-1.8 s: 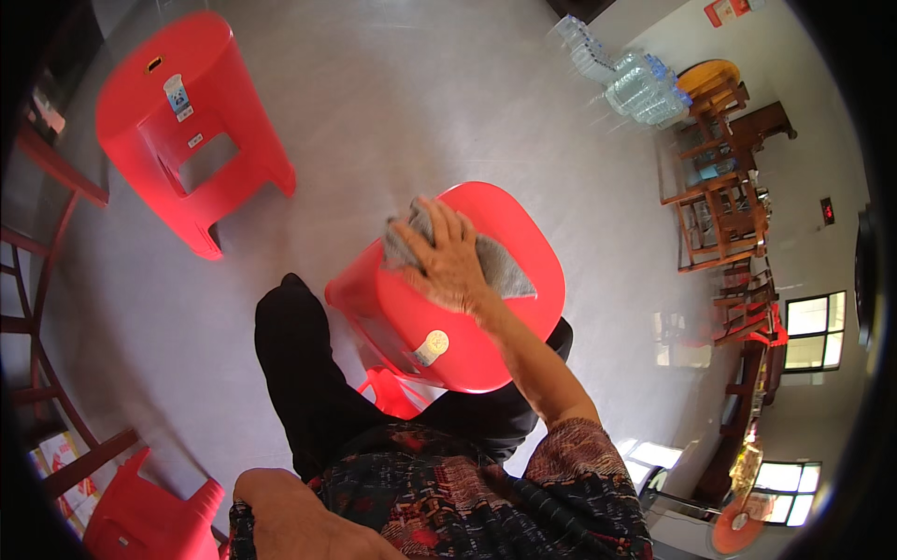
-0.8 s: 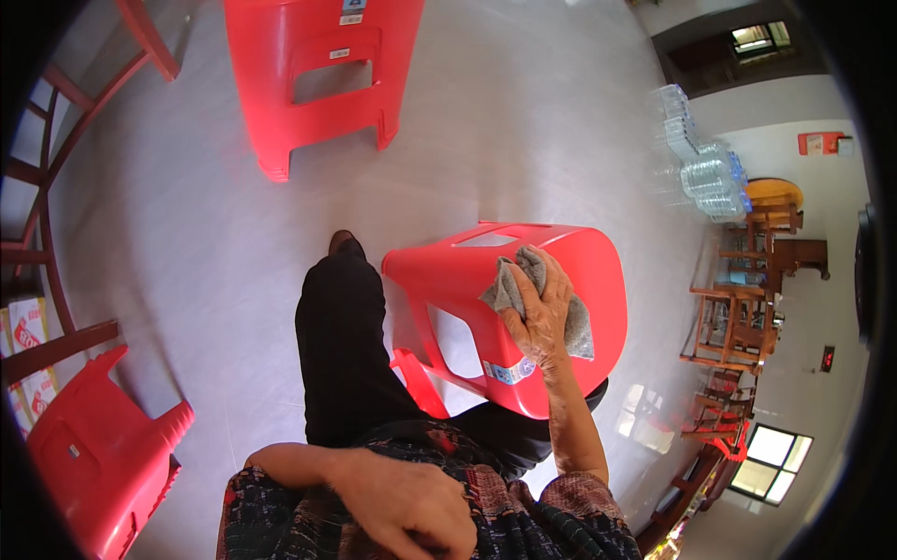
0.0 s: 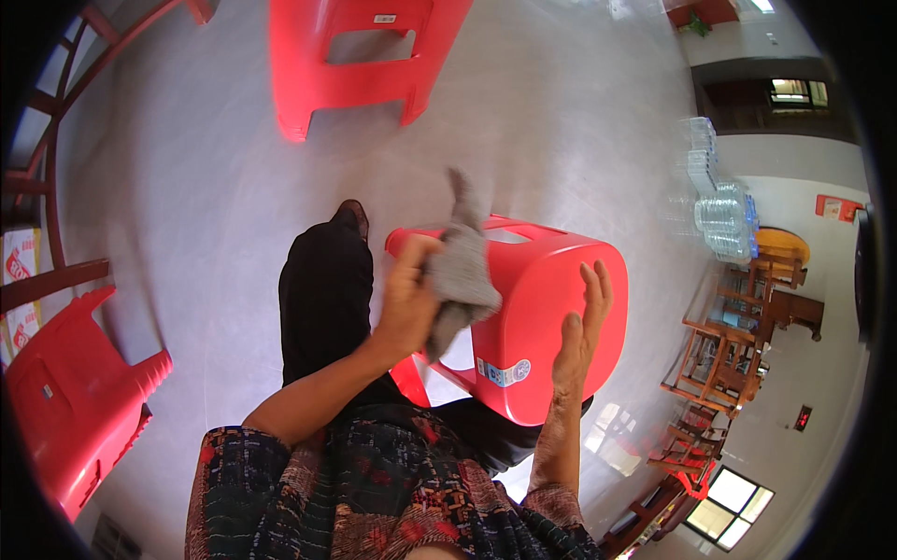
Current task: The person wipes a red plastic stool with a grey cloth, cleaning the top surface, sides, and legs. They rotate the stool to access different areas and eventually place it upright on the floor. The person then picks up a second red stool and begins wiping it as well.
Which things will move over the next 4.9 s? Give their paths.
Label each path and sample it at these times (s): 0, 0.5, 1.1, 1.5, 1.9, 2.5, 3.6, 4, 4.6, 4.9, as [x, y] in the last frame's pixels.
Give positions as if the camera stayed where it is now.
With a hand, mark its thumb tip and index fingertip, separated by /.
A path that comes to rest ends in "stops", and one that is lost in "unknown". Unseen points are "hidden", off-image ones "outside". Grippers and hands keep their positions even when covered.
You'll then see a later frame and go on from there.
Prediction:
grey cloth: [461, 273] [485, 238] [440, 232] [485, 239] [415, 241] [464, 234] [580, 236] [553, 232] [463, 251] [261, 249]
red plastic stool: [521, 315] [518, 294] [514, 300] [515, 293] [518, 302] [522, 318] [526, 323] [518, 328] [493, 323] [377, 311]
left hand: [442, 277]/[449, 258] [495, 248]/[487, 237] [447, 247]/[442, 239] [492, 246]/[482, 234] [416, 251]/[411, 252] [469, 260]/[471, 249] [575, 264]/[568, 219] [560, 255]/[548, 246] [484, 308]/[454, 245] [312, 302]/[263, 244]
right hand: [558, 312]/[577, 266] [524, 312]/[552, 277] [522, 310]/[550, 275] [520, 315]/[552, 278] [521, 317]/[554, 281] [514, 306]/[548, 271] [555, 375]/[595, 373] [562, 396]/[551, 369] [578, 374]/[566, 341] [545, 327]/[517, 290]

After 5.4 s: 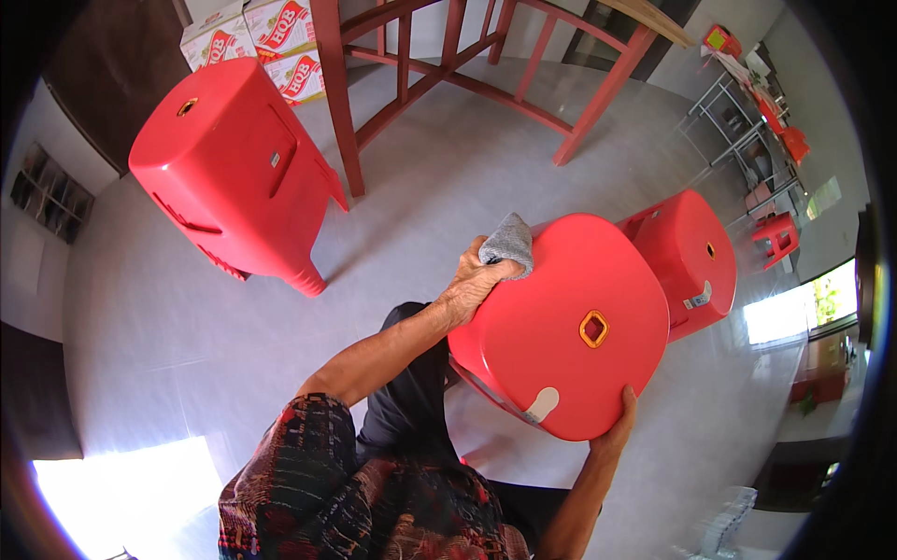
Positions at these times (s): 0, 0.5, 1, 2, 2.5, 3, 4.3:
grey cloth: [509, 245] [495, 154] [377, 148] [404, 165] [561, 329] [564, 326] [652, 196]
red plastic stool: [558, 329] [532, 261] [458, 199] [424, 182] stops
red plastic stool: [684, 263] [684, 263] [684, 263] [669, 271] [668, 270] [668, 273] [690, 269]
left hand: [520, 264]/[503, 241] [505, 157]/[505, 158] [386, 155]/[384, 146] [414, 192]/[401, 169] [566, 333]/[564, 325] [571, 320]/[573, 319] [677, 188]/[671, 195]
right hand: [630, 386]/[620, 367] [620, 299]/[609, 290] [533, 203]/[529, 195] [657, 324]/[649, 328] [719, 307]/[713, 323] [719, 310]/[711, 309] [739, 308]/[726, 302]

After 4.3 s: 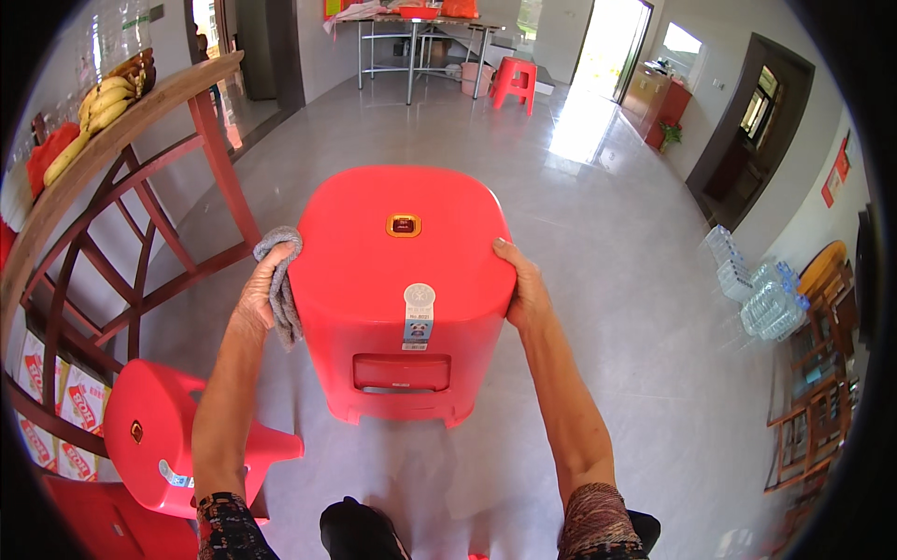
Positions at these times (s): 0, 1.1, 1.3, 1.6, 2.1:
grey cloth: [283, 280] [766, 497] [652, 486] [530, 492] [509, 501]
red plastic stool: [402, 280] [732, 434] [698, 475] [637, 497] [617, 507]
left hand: [292, 242]/[307, 245] [789, 493]/[782, 481] [674, 471]/[673, 466] [547, 476]/[553, 474] [521, 487]/[526, 485]
right hand: [498, 240]/[484, 245] [797, 461]/[789, 445] [745, 490]/[736, 480] [672, 500]/[658, 491] [653, 514]/[641, 503]

